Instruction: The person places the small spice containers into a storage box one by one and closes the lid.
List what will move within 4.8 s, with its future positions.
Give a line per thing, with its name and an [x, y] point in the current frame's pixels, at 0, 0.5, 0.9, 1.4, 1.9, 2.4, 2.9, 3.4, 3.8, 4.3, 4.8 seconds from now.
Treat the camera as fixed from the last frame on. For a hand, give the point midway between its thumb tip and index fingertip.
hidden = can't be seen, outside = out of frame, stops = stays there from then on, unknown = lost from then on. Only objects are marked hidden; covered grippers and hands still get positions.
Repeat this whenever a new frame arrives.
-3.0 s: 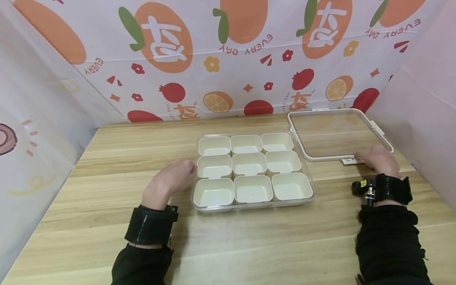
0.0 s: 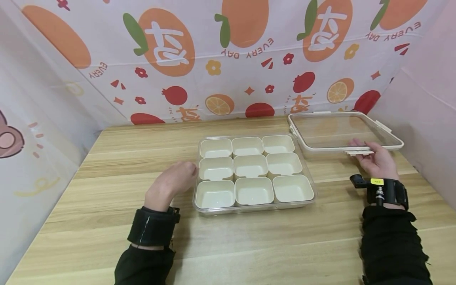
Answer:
clear lid with white rim and latches: [343, 131] [345, 131] [350, 124] [353, 115] [354, 105] [347, 100] [331, 101] [307, 109] [289, 113] [271, 122] [264, 127]
left hand: [183, 176] [184, 176] [184, 176] [184, 176] [184, 175] [182, 174] [181, 150] [181, 139] [189, 136] [189, 136] [193, 143]
right hand: [351, 139] [353, 139] [364, 134] [378, 124] [380, 118] [377, 114] [360, 113] [332, 115] [311, 119] [297, 132] [290, 134]

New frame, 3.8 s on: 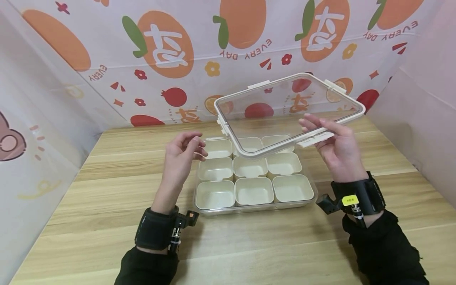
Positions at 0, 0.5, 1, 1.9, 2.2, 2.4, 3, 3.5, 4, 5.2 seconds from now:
clear lid with white rim and latches: [287, 113] [270, 122] [262, 127] [259, 132] [261, 139] [262, 144] [260, 152] [258, 158] [256, 164] [253, 167]
left hand: [188, 137] [189, 137] [193, 143] [183, 142] [181, 142] [182, 143] [185, 154] [185, 158] [185, 165] [183, 168]
right hand: [309, 119] [295, 131] [289, 134] [306, 113] [309, 122] [308, 129] [305, 139] [304, 150] [300, 158] [296, 162]

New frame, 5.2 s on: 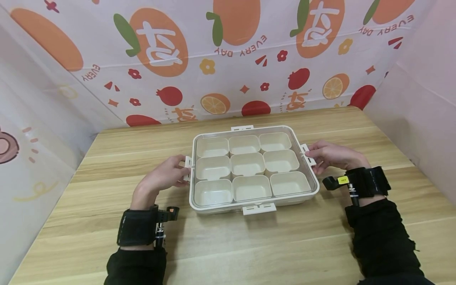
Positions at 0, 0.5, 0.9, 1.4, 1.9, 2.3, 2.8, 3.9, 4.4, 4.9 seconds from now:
left hand: [179, 167] [177, 168] [179, 162] [180, 161] [179, 162] [177, 160] [188, 161] [187, 160] [187, 160] [195, 155]
right hand: [292, 160] [290, 159] [291, 154] [291, 153] [292, 154] [290, 149] [286, 156] stops

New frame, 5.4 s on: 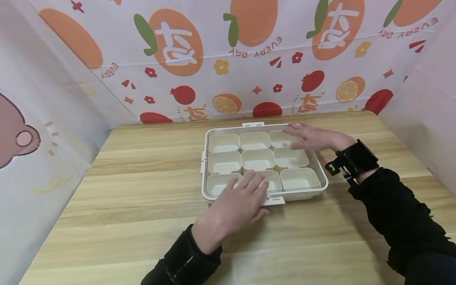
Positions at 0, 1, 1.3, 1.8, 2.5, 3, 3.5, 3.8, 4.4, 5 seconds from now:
clear lid with white rim and latches: [261, 160] [261, 160] [258, 158] [258, 156] [250, 159] stops
clear storage box with nine white cups: [261, 164] [261, 164] [258, 162] [258, 160] [250, 163] stops
left hand: [256, 196] [249, 196] [239, 188] [223, 167] [208, 153] [209, 155] [208, 155] [208, 156] [208, 155] [206, 151]
right hand: [276, 138] [282, 140] [289, 147] [299, 180] [288, 207] [290, 204] [277, 177] [274, 160] [277, 156] [273, 161]

